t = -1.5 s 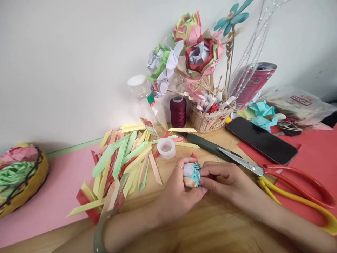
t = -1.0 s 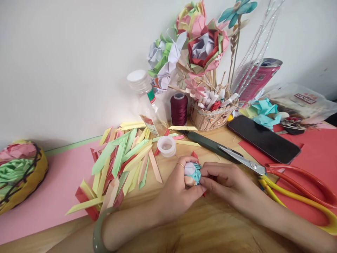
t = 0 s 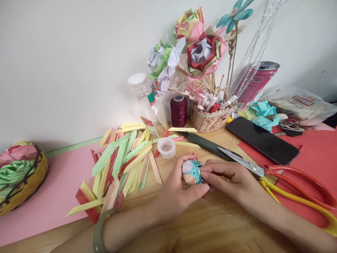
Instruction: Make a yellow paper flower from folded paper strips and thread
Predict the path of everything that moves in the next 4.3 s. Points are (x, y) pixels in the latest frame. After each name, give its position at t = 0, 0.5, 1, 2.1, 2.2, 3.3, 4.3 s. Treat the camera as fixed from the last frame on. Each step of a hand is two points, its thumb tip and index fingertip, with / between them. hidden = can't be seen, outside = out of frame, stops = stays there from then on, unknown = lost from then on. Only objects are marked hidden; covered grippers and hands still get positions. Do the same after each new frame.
blue paper flower: (192, 172) (194, 169) (194, 173) (195, 173) (195, 173) (198, 169) (199, 172)
left hand: (208, 184)/(197, 159) (190, 166)/(192, 154) (186, 166)/(194, 156) (178, 157)/(197, 156) (178, 156)/(196, 156) (187, 161)/(196, 155) (207, 190)/(196, 153)
right hand: (199, 173)/(196, 184) (218, 164)/(209, 164) (218, 180)/(202, 177) (196, 189)/(196, 154) (196, 187)/(193, 156) (201, 169)/(189, 156) (207, 177)/(200, 152)

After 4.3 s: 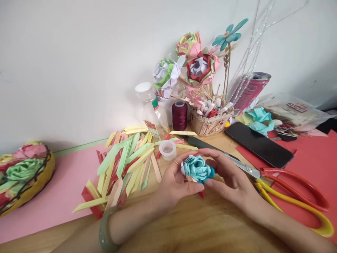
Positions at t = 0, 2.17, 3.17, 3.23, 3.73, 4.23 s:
blue paper flower: (197, 169) outside stops
clear plastic bottle with red label: (154, 115) (154, 115) (151, 118) (147, 117) (164, 187) (200, 208)
white bottle cap: (143, 88) (143, 88) (129, 89) (118, 84) hidden hidden
left hand: (205, 186)/(195, 154) (177, 157)/(174, 133) (146, 82)/(136, 82) (137, 76)/(124, 77) unknown

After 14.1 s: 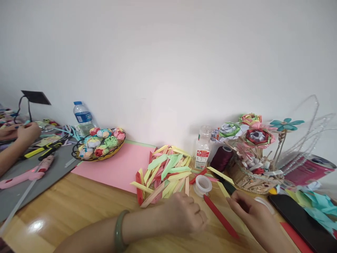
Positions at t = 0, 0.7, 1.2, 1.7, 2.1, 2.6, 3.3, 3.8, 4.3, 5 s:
folded yellow paper strip: (225, 192) (230, 217) (230, 216) (222, 219) (221, 217) (219, 212) (225, 240) (226, 238) (234, 226) (242, 235)
folded yellow paper strip: hidden (190, 171) (199, 172) (216, 212) (219, 214) (218, 211) (225, 240) (226, 238) (234, 226) (242, 235)
left hand: (203, 216)/(195, 217) (180, 173)/(183, 173) (198, 176)/(199, 177) (223, 216)/(227, 210) (230, 216)/(228, 210) (228, 206)/(224, 205) (242, 233)/(238, 239) (244, 241)/(237, 252) (220, 229)/(222, 231) (166, 185)/(170, 183)
right hand: (228, 197)/(235, 210) (229, 211)/(231, 226) (231, 215)/(234, 227) (222, 225)/(224, 234) (223, 228)/(218, 219) (219, 235)/(224, 205) outside/(217, 205) (225, 224)/(208, 211) (239, 209)/(231, 210) (234, 212)/(228, 215)

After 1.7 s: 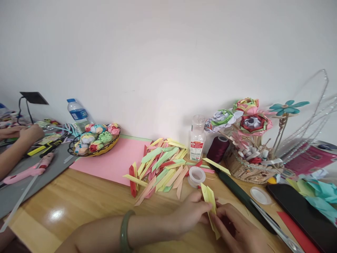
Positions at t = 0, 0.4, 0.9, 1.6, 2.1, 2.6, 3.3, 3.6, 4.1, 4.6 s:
folded yellow paper strip: (213, 209) (211, 207) (208, 203) (213, 229) (214, 227) (224, 216) (231, 225) stops
folded yellow paper strip: (207, 202) (210, 205) (207, 201) (213, 229) (214, 227) (224, 216) (231, 225) stops
left hand: (213, 206)/(219, 200) (220, 207)/(220, 200) (216, 196)/(215, 195) (229, 223)/(227, 228) (231, 231)/(224, 241) (209, 219)/(212, 221) (158, 177)/(164, 174) (152, 175)/(157, 172) (115, 180)/(131, 165) unknown
right hand: (212, 215)/(214, 224) (213, 218)/(209, 209) (209, 225)/(215, 196) (205, 248)/(207, 196) (214, 214)/(199, 201) (230, 199)/(222, 200) (224, 203)/(219, 205) (226, 203)/(219, 204) (222, 203)/(217, 207) (220, 204)/(217, 211)

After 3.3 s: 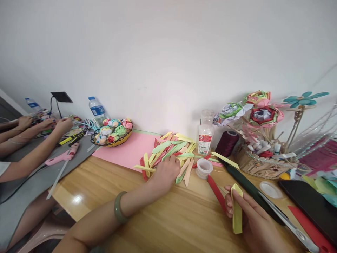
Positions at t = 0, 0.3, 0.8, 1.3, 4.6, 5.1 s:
pink paper sheet: (128, 151) (128, 151) (128, 151) hidden (137, 147) (135, 146)
left hand: (168, 166)/(173, 165) (163, 164)/(167, 162) (130, 168)/(143, 156) unknown
right hand: (230, 189)/(226, 193) (233, 190)/(226, 192) (229, 190)/(224, 195) (227, 191)/(224, 198) stops

